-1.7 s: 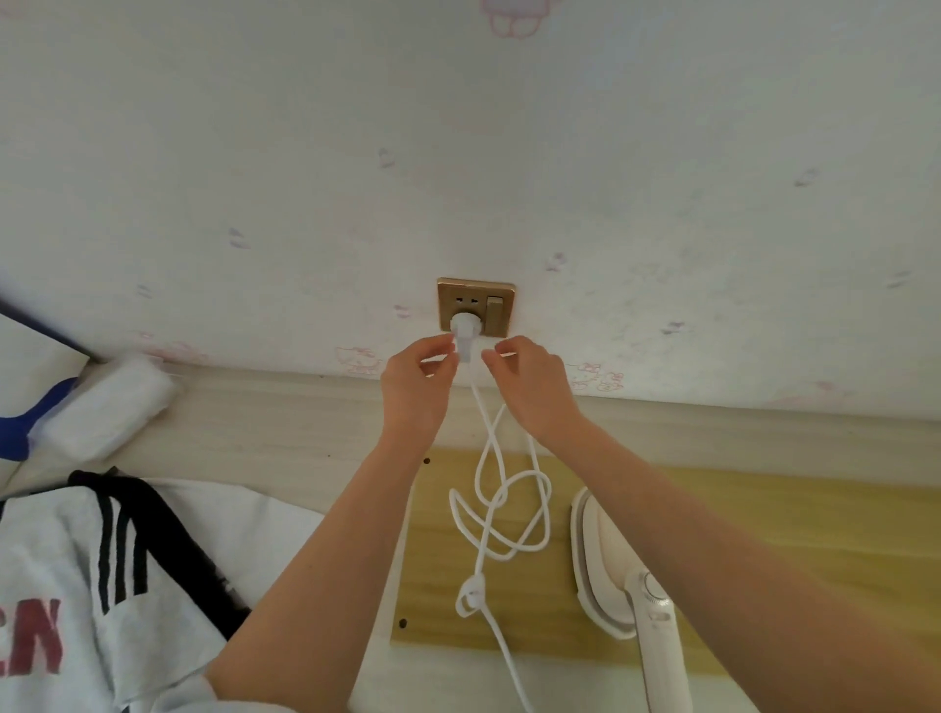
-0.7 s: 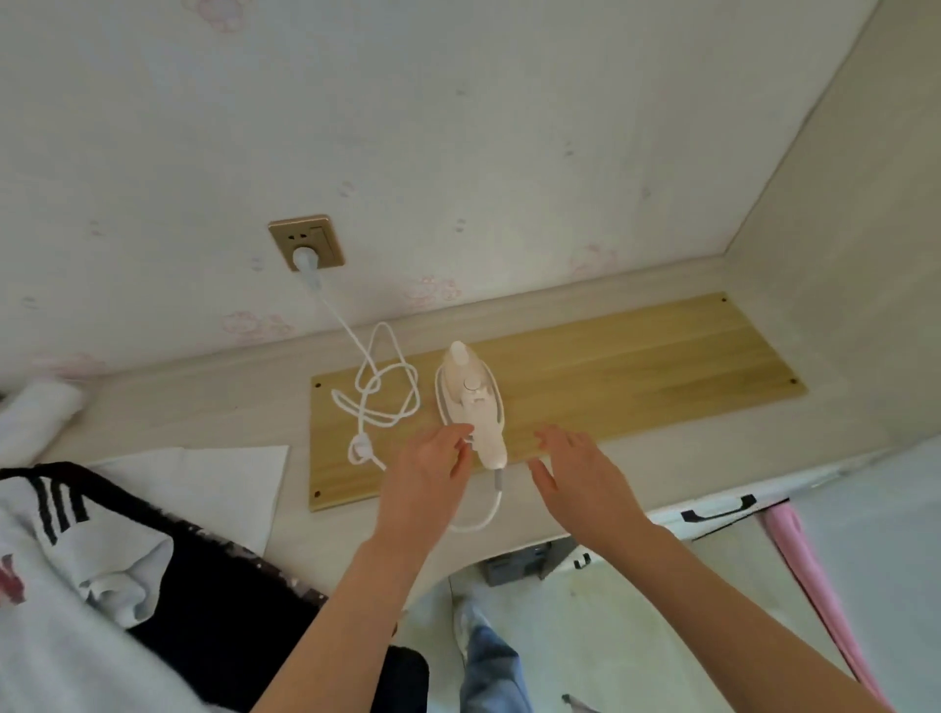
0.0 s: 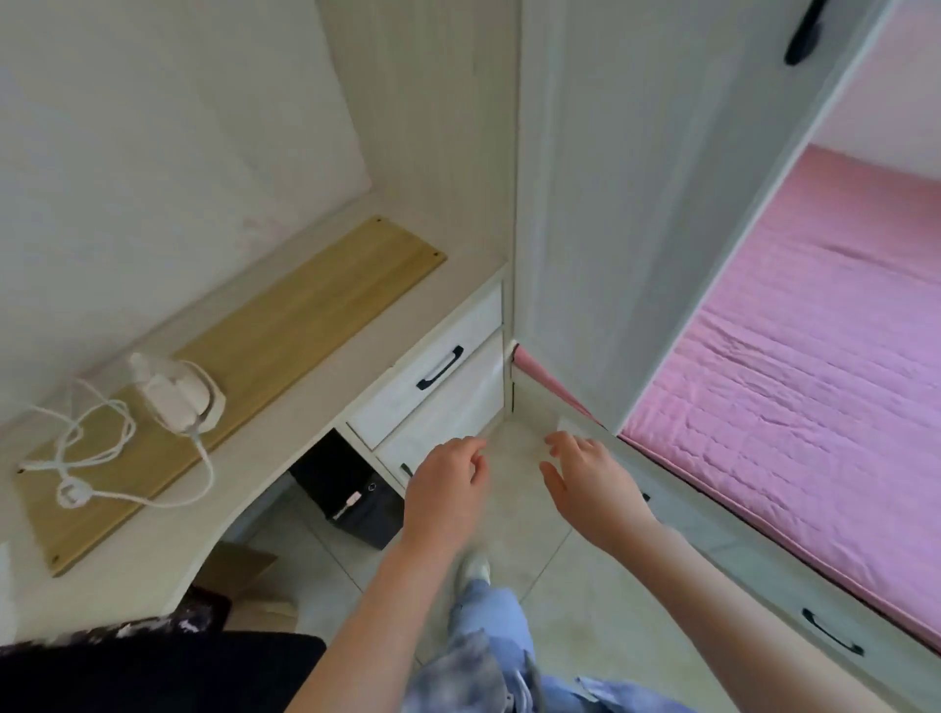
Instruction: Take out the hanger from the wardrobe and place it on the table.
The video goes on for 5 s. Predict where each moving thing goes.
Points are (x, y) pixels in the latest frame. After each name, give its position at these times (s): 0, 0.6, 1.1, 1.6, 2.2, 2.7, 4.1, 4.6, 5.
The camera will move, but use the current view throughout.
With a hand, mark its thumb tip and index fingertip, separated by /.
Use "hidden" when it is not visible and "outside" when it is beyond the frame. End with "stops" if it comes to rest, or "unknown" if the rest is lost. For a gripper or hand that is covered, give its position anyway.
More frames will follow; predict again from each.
left hand: (478, 454)/(486, 439) (705, 417)/(708, 406) (784, 355)/(780, 352) (787, 266)/(776, 262) (723, 159)/(706, 151) (632, 57)/(613, 50) outside outside outside
right hand: (544, 457)/(548, 435) (780, 442)/(778, 438) (855, 378)/(852, 377) (859, 279)/(849, 280) (751, 154)/(738, 152) (669, 47)/(657, 51) outside outside outside

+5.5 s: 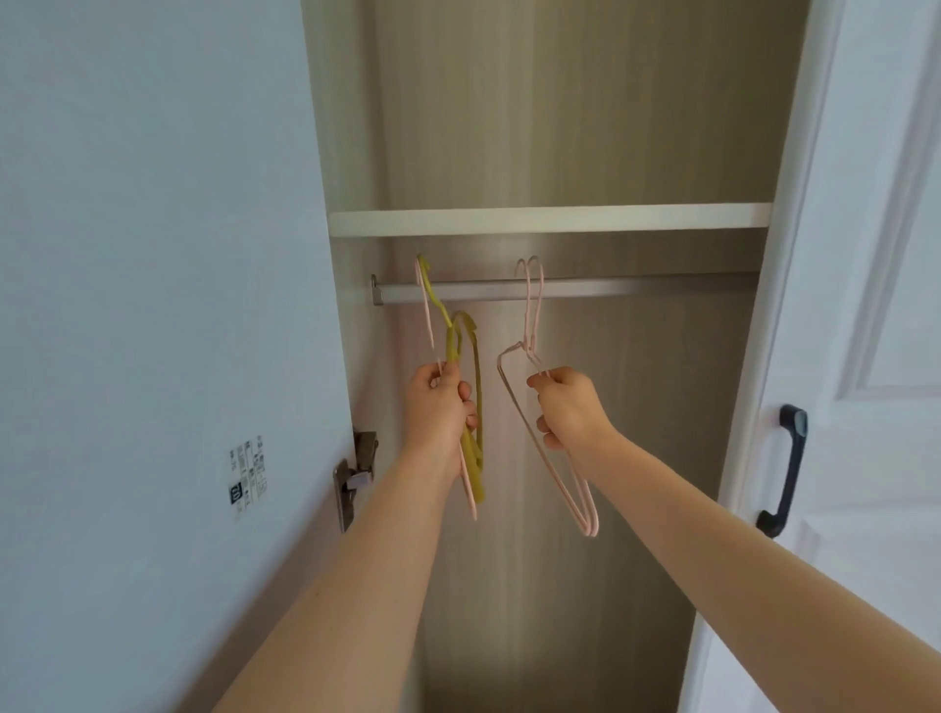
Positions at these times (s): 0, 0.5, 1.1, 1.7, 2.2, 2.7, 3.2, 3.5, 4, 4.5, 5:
bunch of pink and yellow hangers: (500, 404) (529, 672) outside hidden hidden hidden hidden hidden hidden hidden hidden
white wardrobe door with black handle: (169, 345) (169, 345) (169, 345) (169, 345) (169, 345) (169, 345) (169, 345) (169, 345) outside outside outside
left hand: (453, 365)/(462, 372) (472, 616)/(492, 628) outside unknown
right hand: (546, 386)/(532, 386) (574, 605)/(554, 600) outside unknown

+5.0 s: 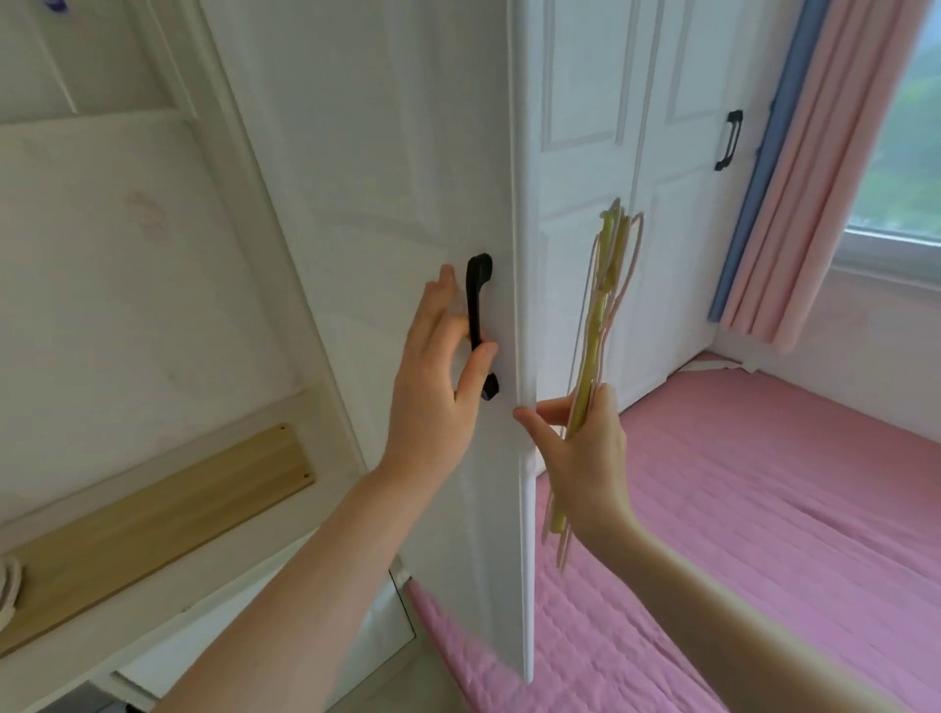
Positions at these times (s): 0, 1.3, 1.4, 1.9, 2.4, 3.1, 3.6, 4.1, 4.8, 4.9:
bunch of pink and yellow hangers: (594, 360) (569, 239) (566, 237) (549, 239) (543, 239) (538, 267) (501, 317) (273, 563) (124, 681) (116, 661)
white wardrobe door with black handle: (412, 287) (417, 208) (415, 210) (401, 213) (401, 213) (397, 241) stops
left hand: (487, 343)/(485, 324) (482, 264)/(500, 232) (480, 262)/(498, 231) (468, 258)/(484, 230) (467, 256)/(482, 228) (450, 292)/(463, 275) (429, 377)/(435, 351) (255, 532)/(274, 534) outside (16, 712)/(26, 694)
right hand: (521, 408)/(560, 408) (531, 265)/(546, 262) (527, 264)/(543, 261) (499, 268)/(518, 264) (494, 271)/(511, 267) (510, 285)/(517, 278) (475, 350)/(476, 330) (283, 598)/(258, 589) (155, 677)/(124, 686) (168, 652)/(138, 658)

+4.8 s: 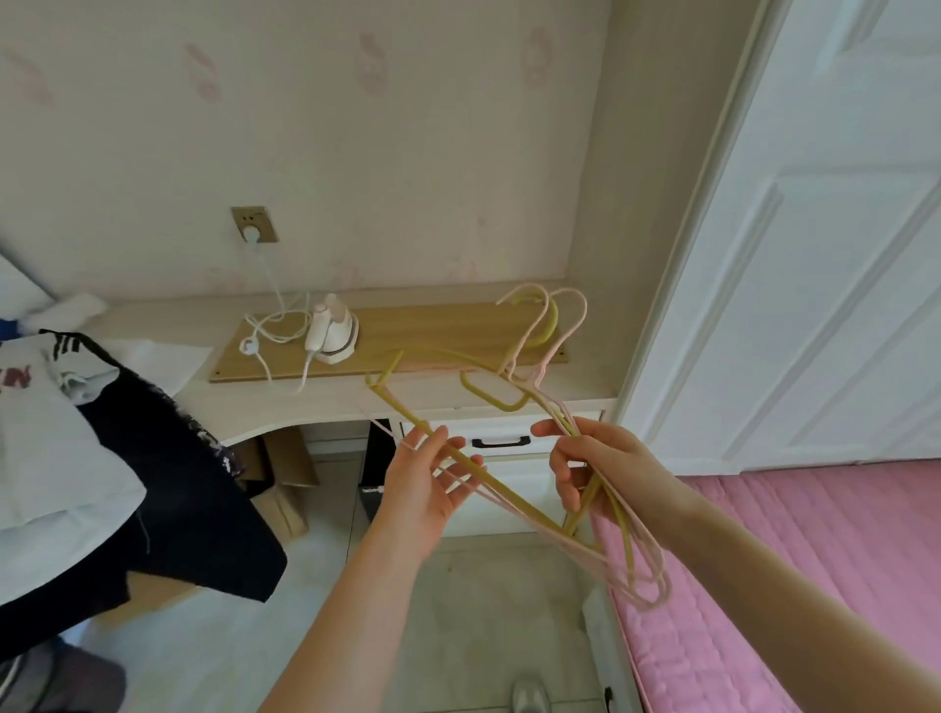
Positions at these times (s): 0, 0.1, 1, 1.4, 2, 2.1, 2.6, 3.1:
bunch of pink and yellow hangers: (515, 434) (503, 417) (437, 337) (439, 301) (513, 317) (521, 318) (528, 320) (527, 323)
left hand: (450, 429)/(446, 427) (439, 414)/(435, 406) (391, 346)/(380, 346) (409, 301)/(404, 301) (481, 306)/(475, 299) (492, 308)/(487, 303) (496, 309)/(494, 304) (503, 327)/(491, 308)
right hand: (554, 445)/(528, 438) (549, 432)/(525, 424) (488, 342)/(491, 347) (490, 316)/(488, 318) (543, 330)/(542, 329) (550, 334)/(550, 334) stops

